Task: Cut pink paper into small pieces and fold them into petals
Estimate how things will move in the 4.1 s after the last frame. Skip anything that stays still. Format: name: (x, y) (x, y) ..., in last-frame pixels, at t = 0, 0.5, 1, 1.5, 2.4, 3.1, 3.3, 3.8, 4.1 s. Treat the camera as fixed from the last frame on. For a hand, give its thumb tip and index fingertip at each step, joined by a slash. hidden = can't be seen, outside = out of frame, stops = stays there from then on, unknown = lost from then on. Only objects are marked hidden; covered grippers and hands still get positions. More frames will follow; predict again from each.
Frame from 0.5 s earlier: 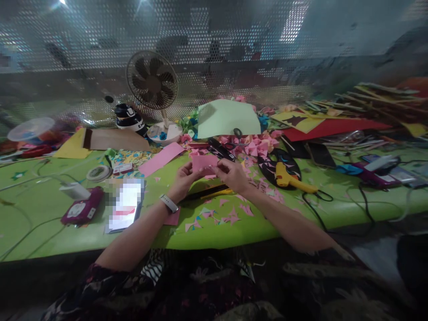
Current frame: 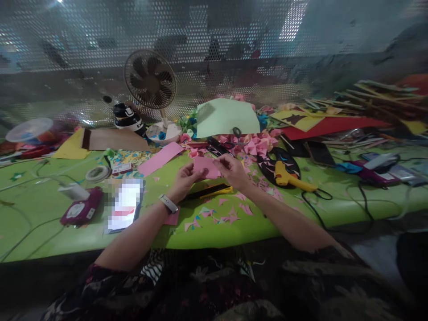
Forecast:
folded pink paper piece: (206, 168) (205, 167) (206, 168) (208, 168) (203, 162) (209, 160) (210, 160) (206, 158) (202, 163)
left hand: (208, 171)/(205, 165) (208, 169)/(205, 164) (207, 169)/(205, 163) (209, 174)/(208, 171) (209, 173)/(204, 164) (206, 171)/(199, 161) (206, 170)/(199, 161) (204, 168)/(196, 158) (208, 174)/(200, 160)
right hand: (213, 161)/(216, 166) (213, 162)/(217, 168) (215, 162)/(217, 169) (214, 162)/(217, 166) (208, 172)/(215, 174) (209, 173)/(212, 172) (209, 173)/(213, 173) (215, 169)/(217, 170) (210, 174)/(214, 177)

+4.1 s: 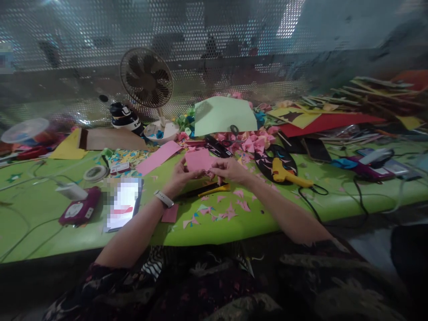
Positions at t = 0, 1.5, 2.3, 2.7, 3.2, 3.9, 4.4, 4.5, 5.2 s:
folded pink paper piece: (199, 160) (188, 153) (191, 156) (192, 157) (190, 157) (194, 158) (192, 158) (198, 162) (213, 166)
yellow and black utility knife: (206, 189) (229, 153) (223, 159) (224, 161) (220, 163) (213, 169) (205, 186) stops
left hand: (206, 172)/(197, 158) (182, 151)/(178, 159) (186, 153)/(183, 162) (187, 154)/(184, 162) (186, 153)/(182, 163) (190, 154)/(187, 162) (187, 154)/(184, 161) (193, 157)/(190, 164) (188, 152)/(185, 151)
right hand: (207, 172)/(212, 175) (235, 162)/(228, 153) (230, 164)/(224, 154) (228, 165)/(221, 157) (224, 168)/(216, 159) (217, 173)/(207, 165) (210, 184)/(205, 179) (208, 170)/(209, 172) (226, 149)/(227, 153)

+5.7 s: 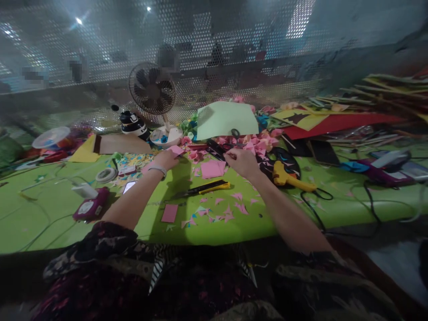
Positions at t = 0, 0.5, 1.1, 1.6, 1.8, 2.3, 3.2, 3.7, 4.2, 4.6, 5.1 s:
pink paper strip: (175, 151) (193, 127) (205, 150) (196, 152) (195, 154) (199, 158) (200, 161) (204, 158) (198, 153) (200, 160) (199, 161)
left hand: (176, 162)/(175, 158) (183, 136)/(188, 131) (188, 147)/(199, 159) (191, 154)/(194, 154) (189, 154)/(194, 155) (204, 168)/(198, 155) (205, 169)/(202, 156) (211, 179)/(206, 165) (208, 174)/(203, 163) stops
right hand: (225, 155)/(225, 157) (219, 158)/(219, 145) (218, 163)/(213, 159) (204, 168)/(214, 173) (204, 166)/(215, 173) (212, 158)/(218, 164) (211, 159)/(219, 169) (213, 159)/(217, 167) (206, 164)/(218, 171) (206, 167)/(210, 169) (205, 171)/(213, 174)

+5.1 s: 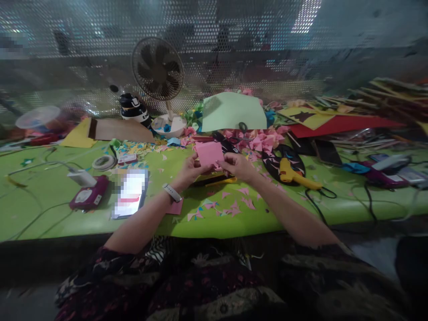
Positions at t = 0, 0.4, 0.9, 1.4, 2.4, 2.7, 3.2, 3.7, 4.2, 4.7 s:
pink paper strip: (209, 153) (213, 150) (211, 152) (219, 152) (199, 145) (196, 145) (196, 146) (198, 145) (195, 144) (190, 142)
yellow and black utility knife: (215, 180) (215, 180) (215, 180) (215, 180) (210, 184) (222, 168) (239, 150) (238, 150) (231, 159) (229, 159)
left hand: (216, 166)/(210, 155) (217, 168)/(211, 155) (217, 168)/(210, 153) (209, 161)/(200, 146) (198, 150)/(194, 148) (193, 144)/(191, 146) (192, 143)/(190, 146) (196, 146)/(195, 149) (194, 145)/(194, 148) (190, 143)/(189, 149)
right hand: (215, 164)/(221, 167) (219, 169)/(221, 169) (219, 166)/(224, 168) (225, 158)/(232, 162) (220, 186)/(212, 180) (233, 172)/(227, 168) (247, 155)/(242, 150) (244, 156)/(239, 150) (237, 163)/(231, 157) (235, 163)/(228, 157)

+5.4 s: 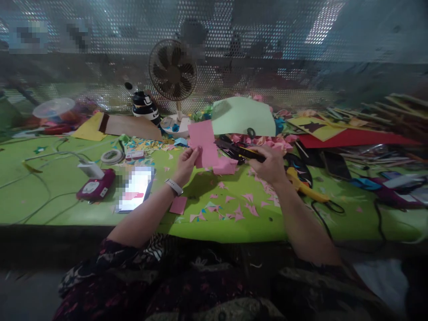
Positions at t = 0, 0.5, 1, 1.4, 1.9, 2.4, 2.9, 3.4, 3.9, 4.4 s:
pink paper strip: (203, 144) (203, 144) (204, 145) (199, 143) (201, 145) (199, 145) (210, 150) (209, 151) (218, 161) (222, 162)
yellow and black utility knife: (246, 153) (238, 158) (240, 159) (229, 166) (227, 169) (214, 187) (217, 186) stops
left hand: (203, 146)/(201, 152) (204, 147)/(202, 152) (203, 147)/(203, 150) (199, 146)/(199, 150) (201, 147)/(201, 151) (200, 146)/(197, 151) (205, 150)/(200, 154) (207, 150)/(202, 156) (215, 156)/(214, 156) (222, 165)/(224, 162)
right hand: (252, 159)/(246, 151) (247, 162)/(241, 154) (246, 164)/(238, 156) (235, 170)/(227, 162) (231, 173)/(224, 165) (226, 189)/(217, 186) (224, 161)/(227, 166) (227, 162)/(221, 148) (222, 165)/(222, 165) (224, 160)/(230, 168)

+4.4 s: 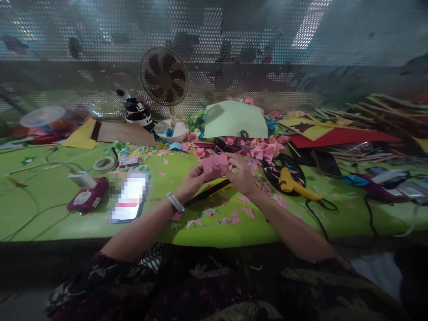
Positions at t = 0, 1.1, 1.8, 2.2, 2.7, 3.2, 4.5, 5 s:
left hand: (216, 169)/(218, 165) (215, 167)/(216, 165) (214, 166)/(214, 163) (213, 165)/(214, 161) (214, 166)/(213, 162) (222, 177)/(216, 169) (205, 160)/(198, 151) (215, 172)/(208, 159)
right hand: (218, 164)/(224, 171) (226, 158)/(225, 159) (222, 161)/(224, 169) (221, 163)/(224, 172) (221, 163)/(223, 170) (224, 160)/(226, 166) (224, 165)/(230, 170) (216, 176)/(218, 175)

